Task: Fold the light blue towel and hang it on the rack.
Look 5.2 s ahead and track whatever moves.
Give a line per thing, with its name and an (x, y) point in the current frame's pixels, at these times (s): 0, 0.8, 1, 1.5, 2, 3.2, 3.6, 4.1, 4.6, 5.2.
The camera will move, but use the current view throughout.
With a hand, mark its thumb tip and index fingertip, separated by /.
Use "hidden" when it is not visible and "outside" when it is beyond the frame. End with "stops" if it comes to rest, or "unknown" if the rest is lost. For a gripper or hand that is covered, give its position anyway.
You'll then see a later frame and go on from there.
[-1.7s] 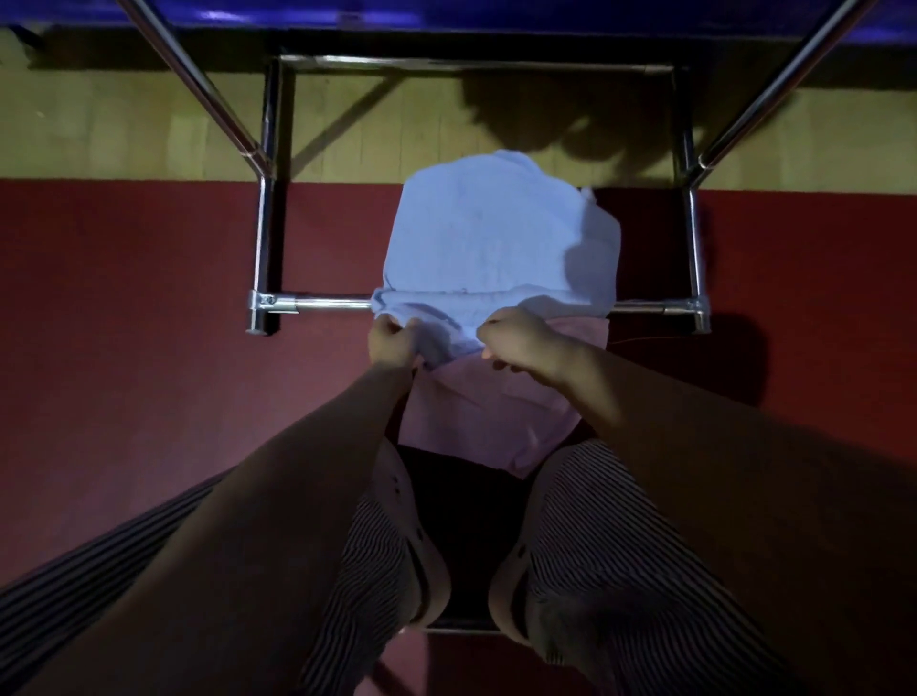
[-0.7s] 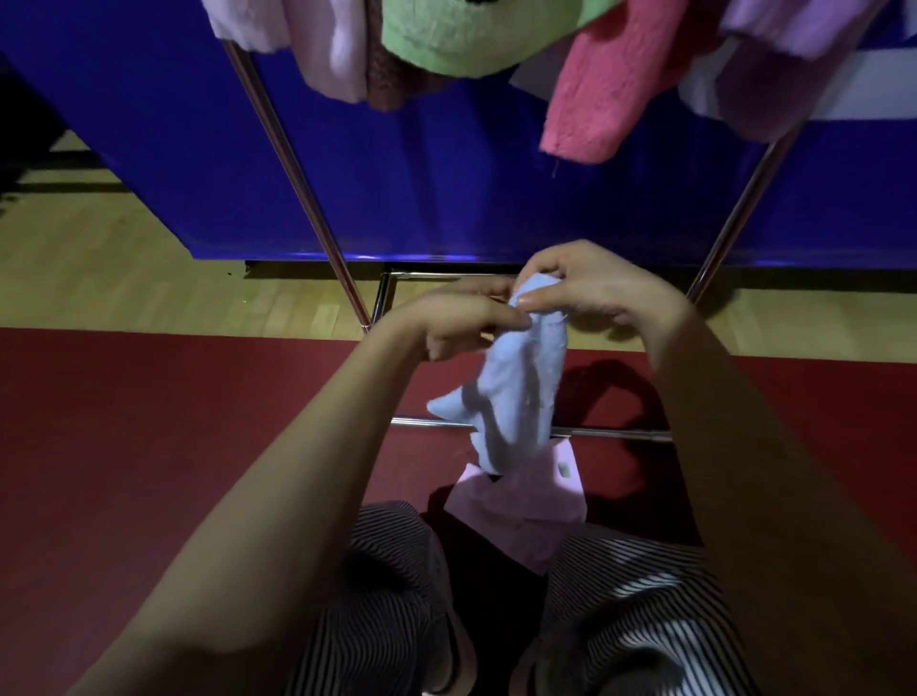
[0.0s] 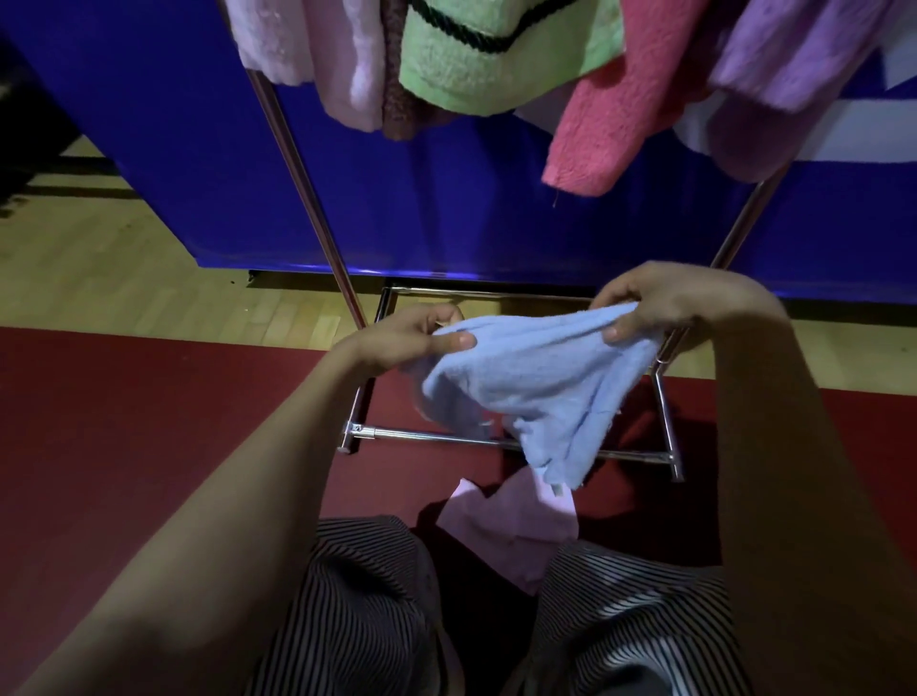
light blue towel: (545, 380) (550, 373) (545, 362) (511, 416) (511, 380) (428, 270) (484, 335) (489, 380) (490, 390) (485, 387)
left hand: (481, 338)/(457, 344) (543, 318)/(549, 324) (529, 325)/(539, 328) (543, 325)/(550, 339) (475, 339)/(469, 342) (278, 151)/(285, 189) (396, 205)/(407, 226) (506, 242)/(516, 250) (506, 268)/(508, 277) (481, 280)/(490, 290)
right hand: (604, 343)/(589, 330) (512, 278)/(524, 302) (536, 269)/(541, 290) (507, 350)/(491, 322) (521, 295)/(533, 304) (618, 208)/(635, 231) (558, 214)/(586, 246) (519, 249)/(515, 256) (529, 221)/(503, 282) (528, 351)/(523, 345)

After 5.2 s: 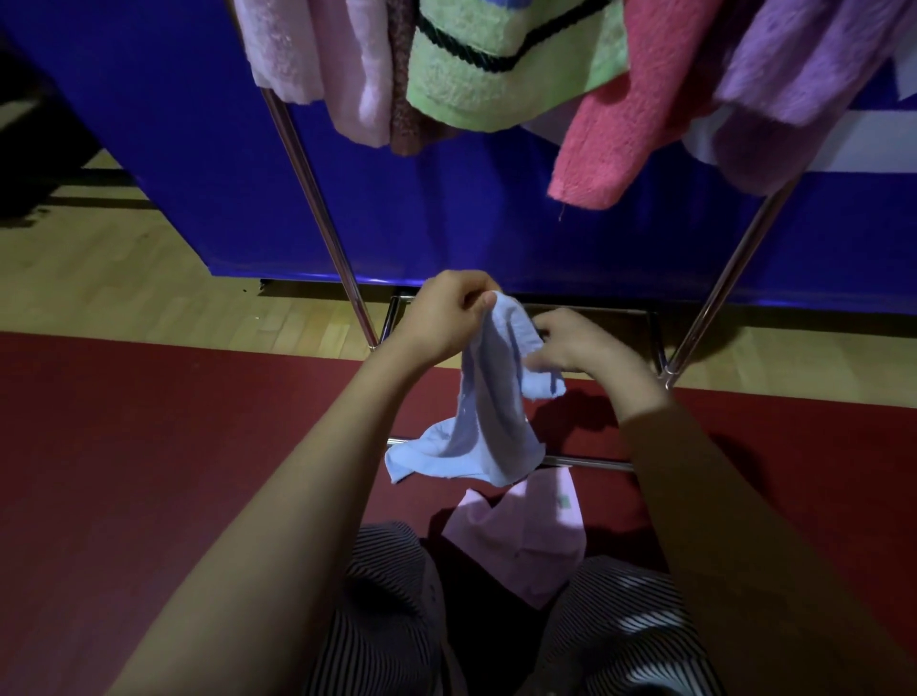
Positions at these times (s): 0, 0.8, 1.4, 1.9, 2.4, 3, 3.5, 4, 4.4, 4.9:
light blue towel: (490, 399) (494, 332) (505, 354) (520, 245) (559, 242) (502, 354) (540, 325) (527, 411) (480, 361) (502, 330)
left hand: (486, 292)/(495, 302) (427, 243)/(441, 242) (441, 264)/(453, 266) outside/(404, 4) outside outside outside outside outside outside
right hand: (533, 363)/(528, 357) (582, 239)/(576, 238) (590, 261)/(585, 257) outside outside outside outside outside outside outside

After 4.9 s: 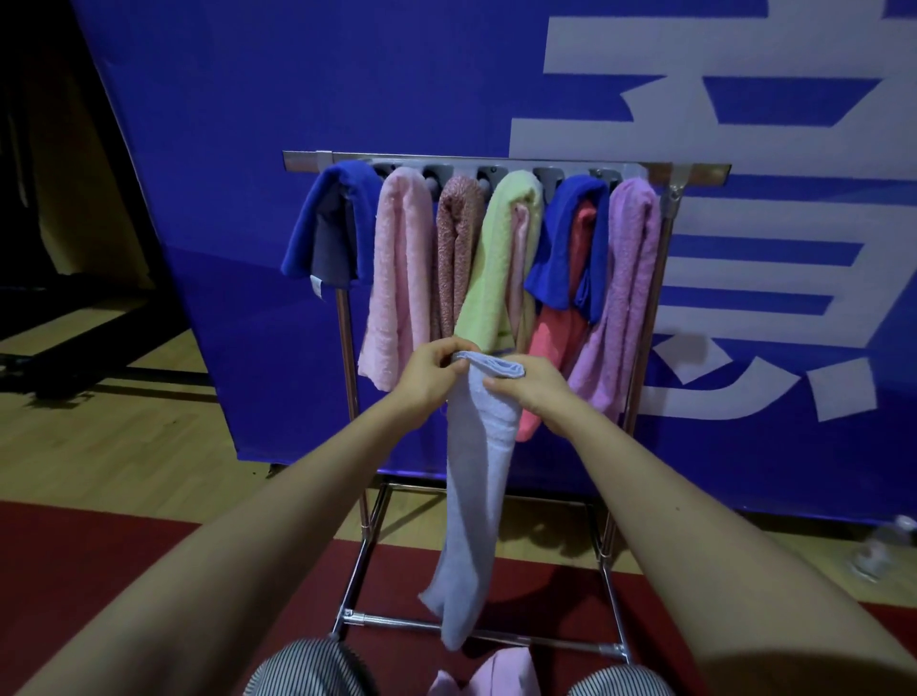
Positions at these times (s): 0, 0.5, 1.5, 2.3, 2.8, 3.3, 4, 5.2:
light blue towel: (476, 495) (487, 485) (497, 471) (552, 441) (467, 549) (525, 511) (569, 437) (641, 290)
left hand: (457, 363)/(473, 359) (477, 316)/(492, 304) (506, 369)/(499, 343) (495, 501)/(496, 518) (540, 479)/(537, 493) (518, 465)/(520, 482) (582, 335)/(592, 351) (615, 175)/(620, 178)
right hand: (488, 383)/(484, 374) (511, 314)/(508, 311) (506, 323)/(503, 321) (658, 286)/(660, 297) (524, 356)/(520, 358) (499, 453)/(502, 464) (613, 353)/(574, 356) unknown

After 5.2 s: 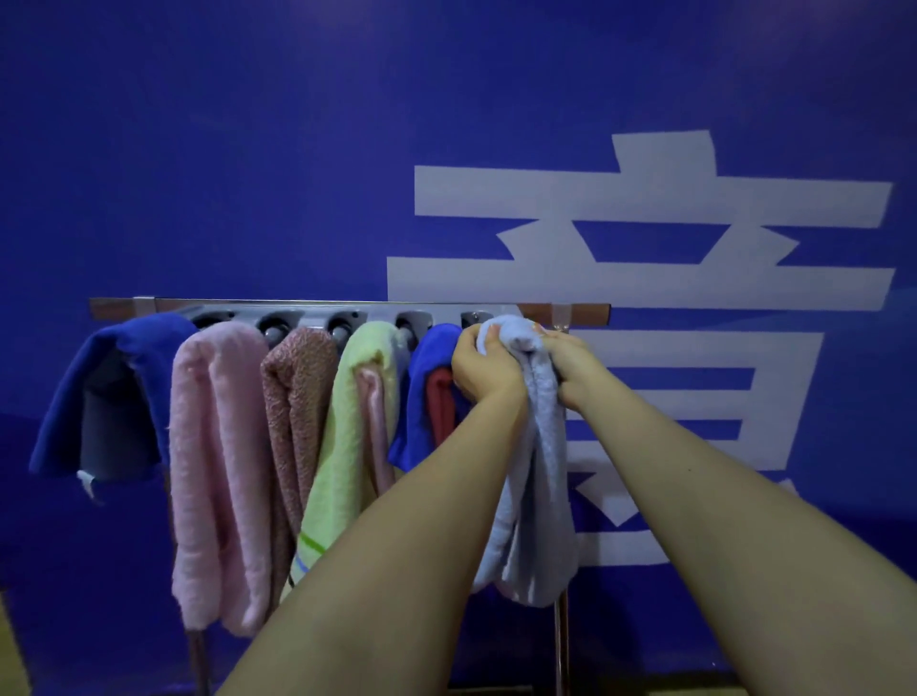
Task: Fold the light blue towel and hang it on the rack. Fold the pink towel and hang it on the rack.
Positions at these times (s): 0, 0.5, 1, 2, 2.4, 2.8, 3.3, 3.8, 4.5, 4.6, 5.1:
light blue towel: (536, 459) (523, 464) (511, 469) hidden hidden hidden hidden hidden hidden hidden hidden

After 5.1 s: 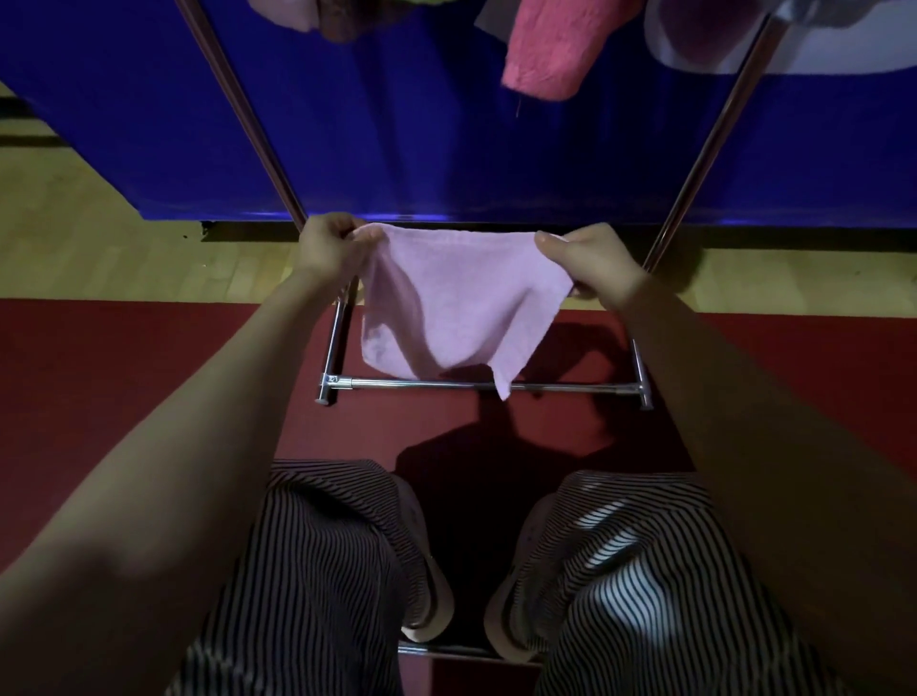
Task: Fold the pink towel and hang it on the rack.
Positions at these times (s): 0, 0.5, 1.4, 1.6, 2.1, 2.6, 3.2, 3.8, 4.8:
small pink towel: (458, 299) (464, 290) (467, 304) (458, 309) (458, 304) (483, 274) (467, 304) (453, 284) (468, 251)
left hand: (380, 228)/(372, 247) (457, 219)/(457, 233) (499, 244)/(500, 223) (456, 222)/(459, 229) (432, 239)/(449, 246) (409, 237)/(416, 247) (441, 228)/(453, 247) (440, 231)/(447, 241) (469, 174)/(468, 172)
right hand: (535, 238)/(557, 263) (478, 222)/(485, 240) (561, 193)/(491, 249) (521, 201)/(477, 256) (489, 310)/(488, 310) (520, 213)/(523, 248) (461, 227)/(466, 263) (464, 267)/(454, 245) (450, 300)/(447, 293)

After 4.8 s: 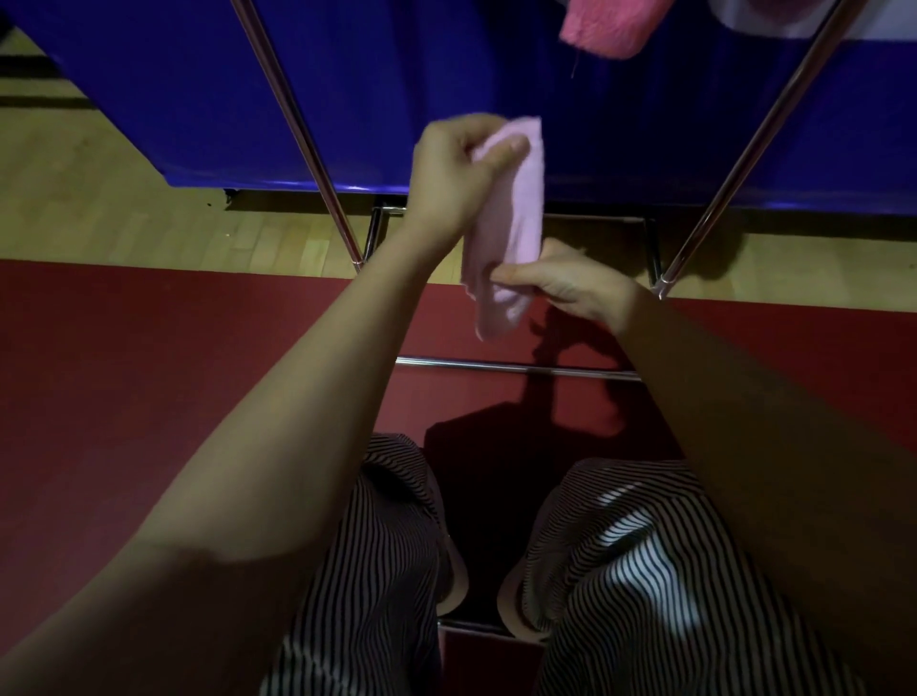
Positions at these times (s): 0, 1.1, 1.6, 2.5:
small pink towel: (506, 227) (514, 292) (489, 271) (515, 246)
left hand: (515, 142)/(513, 140) (512, 306)/(507, 300) (473, 251)/(465, 273) (475, 273)/(480, 283)
right hand: (484, 279)/(480, 271) (504, 289)/(505, 283) (549, 262)/(547, 259) (588, 202)/(584, 187)

